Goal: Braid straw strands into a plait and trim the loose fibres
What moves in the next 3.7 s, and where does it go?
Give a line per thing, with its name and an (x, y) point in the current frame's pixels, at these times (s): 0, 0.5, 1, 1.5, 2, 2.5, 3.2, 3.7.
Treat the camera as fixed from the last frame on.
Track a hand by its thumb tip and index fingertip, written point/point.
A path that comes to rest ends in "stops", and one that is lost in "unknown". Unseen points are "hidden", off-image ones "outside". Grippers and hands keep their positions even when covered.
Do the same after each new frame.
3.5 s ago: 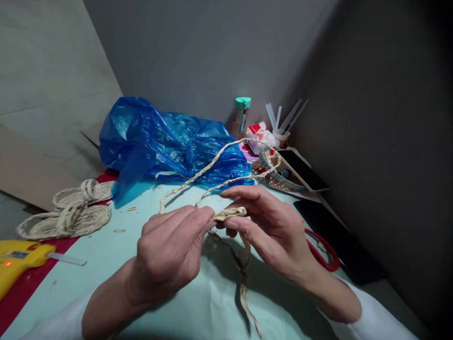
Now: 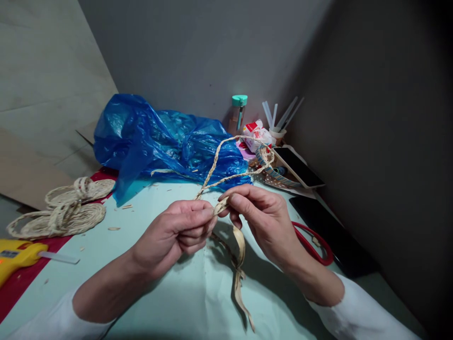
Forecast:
braided straw rope: (220, 206) (219, 203) (217, 214) (221, 212) (193, 177) (191, 178) (203, 179) (176, 164)
left hand: (218, 208)/(208, 229) (208, 215)/(212, 225) (207, 218)/(211, 228) (200, 220)/(213, 224) (177, 182)/(182, 189) (181, 182)/(183, 190) (191, 192)/(196, 200) (166, 175)/(174, 179)
right hand: (228, 197)/(221, 204) (223, 206)/(215, 193) (220, 213)/(220, 224) (215, 223)/(210, 203) (228, 197)/(227, 205) (214, 243)/(222, 242) (215, 235)/(211, 223) (206, 257)/(205, 250)

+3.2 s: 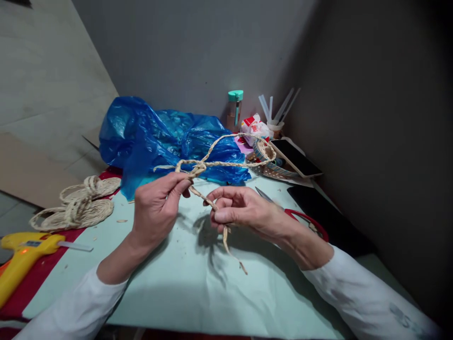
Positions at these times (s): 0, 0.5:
braided straw rope: (199, 169) (174, 156)
left hand: (189, 182)/(194, 190) (166, 168)/(174, 171)
right hand: (211, 217)/(208, 208) (202, 233)/(202, 230)

